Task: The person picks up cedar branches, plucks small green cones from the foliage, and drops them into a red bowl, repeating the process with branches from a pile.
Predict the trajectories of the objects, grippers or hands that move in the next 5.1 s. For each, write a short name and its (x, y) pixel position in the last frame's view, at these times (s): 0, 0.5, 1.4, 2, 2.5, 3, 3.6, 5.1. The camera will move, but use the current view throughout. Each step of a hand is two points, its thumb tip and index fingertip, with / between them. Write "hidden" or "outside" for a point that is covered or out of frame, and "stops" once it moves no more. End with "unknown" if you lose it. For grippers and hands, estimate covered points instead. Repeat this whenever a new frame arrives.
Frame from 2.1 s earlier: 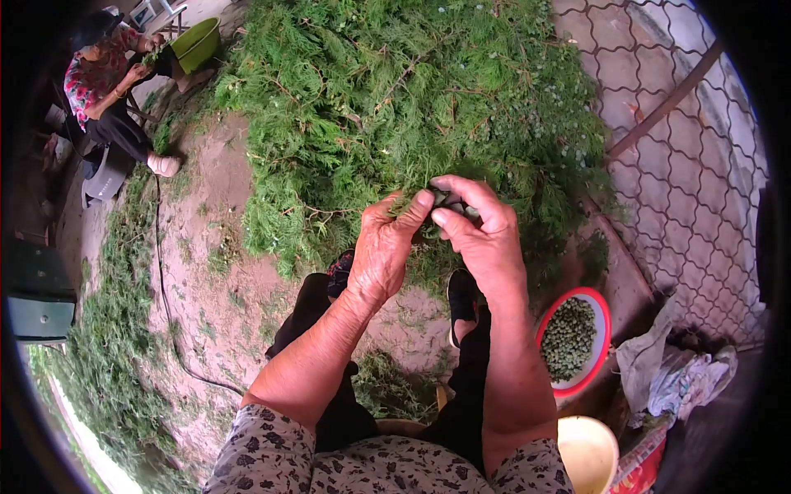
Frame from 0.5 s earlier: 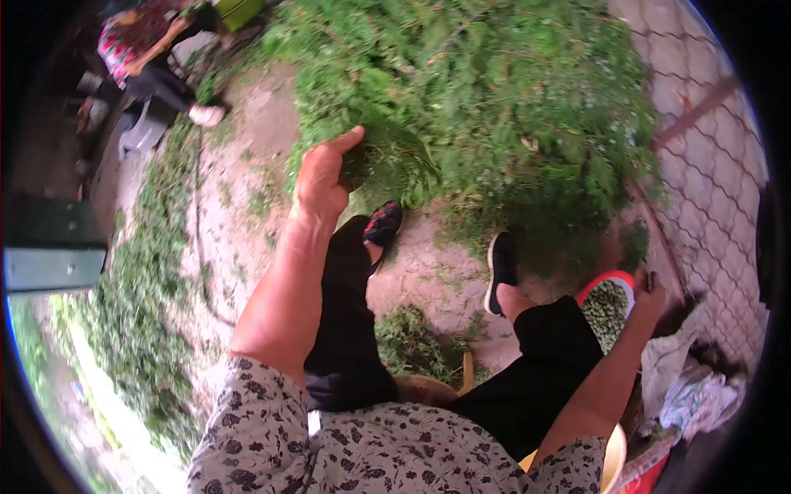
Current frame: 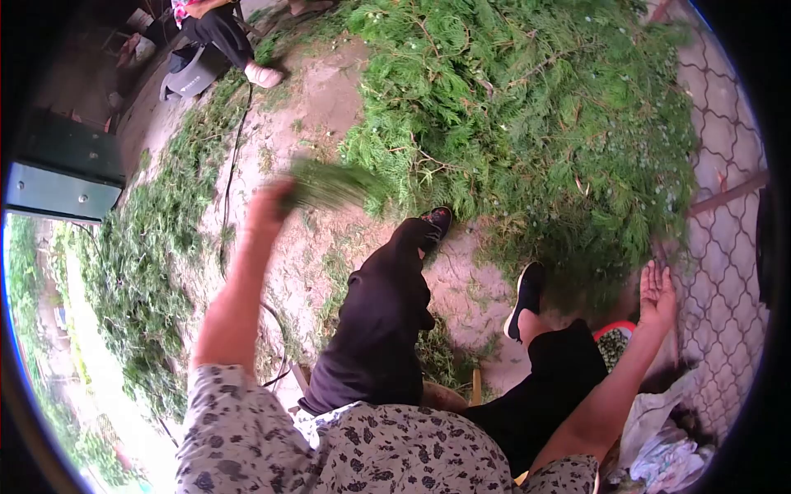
long cedar branch with brown stem: hidden (400, 141) (443, 118) (535, 145) (565, 201) (568, 230) (646, 188) (559, 117)
left hand: (275, 182)/(281, 180) (350, 156)/(345, 151) (446, 167)/(449, 159) (514, 182)/(527, 168) (581, 223)/(561, 234) (474, 89)/(486, 95) (457, 94)/(464, 93) (361, 80)/(370, 76)
right hand: (667, 270)/(664, 265) (661, 260)/(657, 251) (652, 256)/(647, 245) (647, 245)/(643, 231) (551, 237)/(576, 192) (623, 203)/(624, 195) (741, 178)/(742, 174) (548, 149)/(549, 150)

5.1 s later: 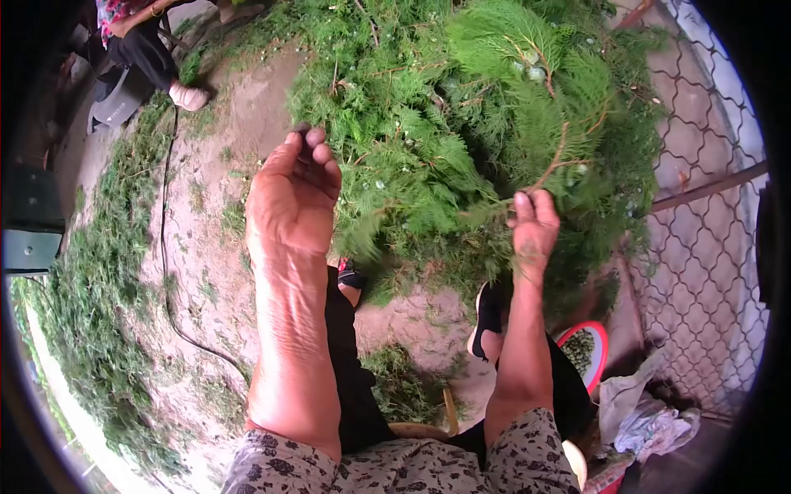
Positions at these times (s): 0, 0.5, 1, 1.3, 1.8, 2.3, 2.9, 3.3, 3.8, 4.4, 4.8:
long cedar branch with brown stem: (531, 154) (568, 179) (503, 68) (503, 68) (503, 68) (503, 68) (503, 68) (503, 68) (503, 68) (503, 68) hidden
cedar branch with cones: hidden (407, 167) (407, 167) (407, 167) (396, 170) (550, 30) (525, 26) (525, 26) (525, 26) hidden hidden
bunch of cedar branches: hidden hidden hidden hidden hidden (379, 170) (379, 170) (354, 187) (364, 143) (408, 168) (560, 85)
left hand: (292, 138)/(304, 130) (286, 135)/(297, 128) (271, 136)/(284, 130) (271, 138)/(282, 129) (269, 141)/(280, 135) (276, 136)/(287, 130) (252, 153)/(264, 146) (274, 163)/(287, 156) (312, 173)/(326, 170) (321, 175)/(332, 169) (321, 171)/(330, 166)
right hand: (520, 193)/(519, 194) (555, 237)/(555, 232) (602, 100)/(609, 94) (432, 173)/(437, 154) (418, 202)/(429, 195) (598, 48)/(598, 49) (387, 190)/(411, 153) (395, 233)/(401, 227) (393, 169)/(409, 127) (427, 240)/(437, 220) (630, 92)/(625, 86)

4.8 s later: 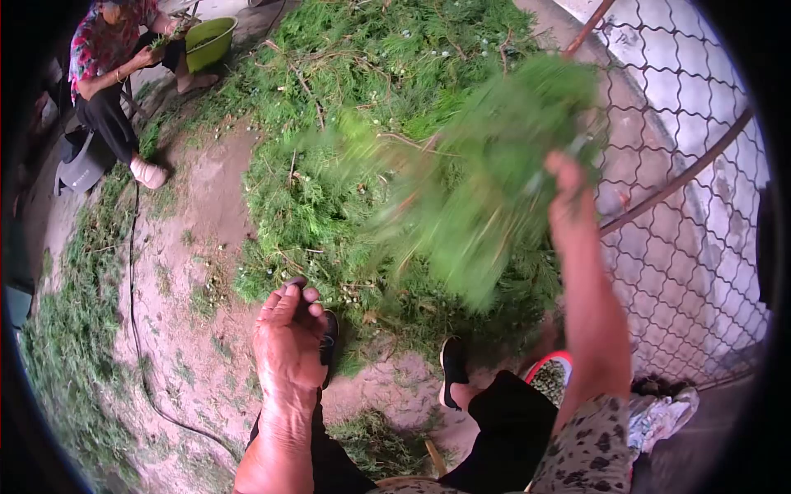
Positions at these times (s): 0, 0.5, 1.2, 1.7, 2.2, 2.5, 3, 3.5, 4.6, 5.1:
bunch of cedar branches: (488, 173) (458, 128) hidden hidden hidden hidden hidden hidden hidden hidden
bunch of cedar foliage: hidden hidden (291, 212) (280, 206) (312, 277) (275, 261) (280, 298) (277, 271) (310, 290) (312, 293)
left hand: (290, 287)/(296, 281) (253, 293)/(262, 283) (215, 304)/(223, 297) (215, 307)/(226, 300) (244, 324)/(255, 315) (310, 337)/(323, 329) (314, 343)/(328, 336) (318, 343)/(333, 335) (359, 343)/(371, 337) (360, 340)/(371, 335)
right hand: (555, 163)/(551, 155) (461, 221)/(463, 212) (300, 213)/(342, 193) (300, 217)/(316, 210) (383, 308)/(397, 285) (339, 281)/(350, 232) (337, 337)/(333, 330) (307, 290)/(310, 260) (348, 335)/(347, 313) (353, 356)/(358, 351)

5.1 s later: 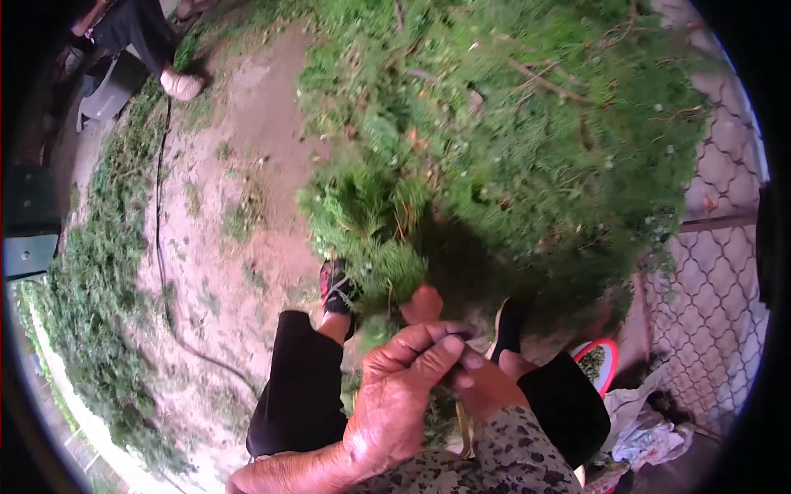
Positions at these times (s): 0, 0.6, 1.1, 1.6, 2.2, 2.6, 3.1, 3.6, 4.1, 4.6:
bunch of cedar foliage: (371, 228) (635, 69) (567, 4) hidden hidden hidden hidden hidden hidden hidden
bunch of cedar twigs with cones: hidden hidden hidden (321, 184) (321, 184) (321, 184) (339, 199) (347, 211) (371, 204) (386, 318)
left hand: (455, 345)/(470, 335) (432, 318)/(440, 311) (420, 341)/(440, 331) (272, 311)/(289, 300) (274, 300)/(293, 295) (278, 300)/(299, 291) (307, 316)/(326, 302) (207, 291)/(224, 266) (204, 295)/(223, 271) (222, 312)/(241, 293)
right hand: (407, 304)/(413, 300) (714, 67)/(704, 69) (535, 138)/(534, 130) (360, 150)/(383, 100) (411, 235)/(427, 228) (436, 196)/(431, 194) (381, 233)/(382, 216) (412, 219)/(399, 185) (437, 210)/(447, 194) (424, 319)/(428, 299)

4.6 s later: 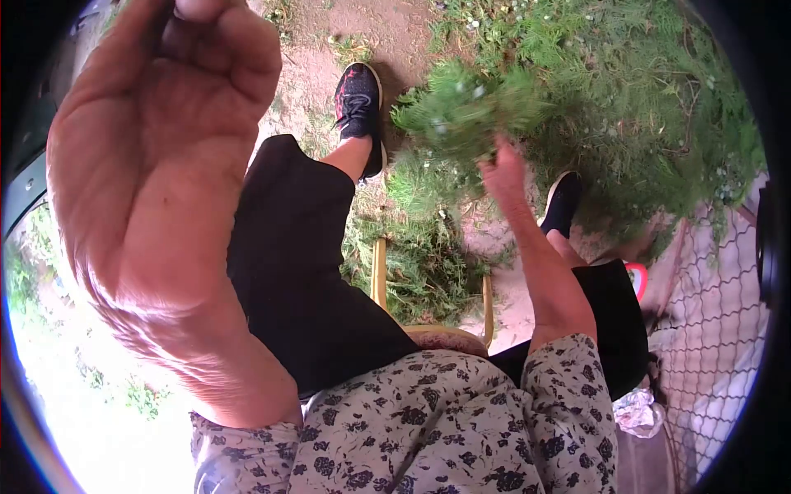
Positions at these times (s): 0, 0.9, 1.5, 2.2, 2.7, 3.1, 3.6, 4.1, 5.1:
bunch of cedar twigs with cones: (470, 111) (640, 188) hidden hidden hidden hidden hidden hidden hidden
left hand: (148, 4)/outside outside (91, 39)/(101, 19) (188, 66)/(192, 63) (278, 13)/(252, 14) outside outside (434, 74)/(430, 23) (479, 78)/(481, 69)
right hand: (480, 161)/(490, 138) (534, 145)/(543, 121) unknown

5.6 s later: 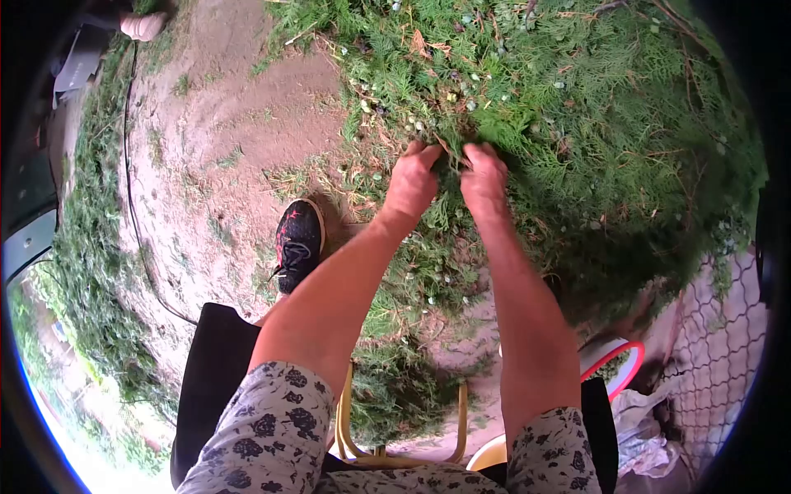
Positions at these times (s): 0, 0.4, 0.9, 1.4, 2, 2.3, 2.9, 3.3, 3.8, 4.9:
handful of small cedar sprigs: (450, 161) (502, 197) hidden hidden hidden hidden hidden hidden hidden hidden
left hand: (436, 165)/(442, 144) (495, 218)/(494, 172) unknown
right hand: (468, 165)/(466, 147) (525, 225)/(526, 216) unknown

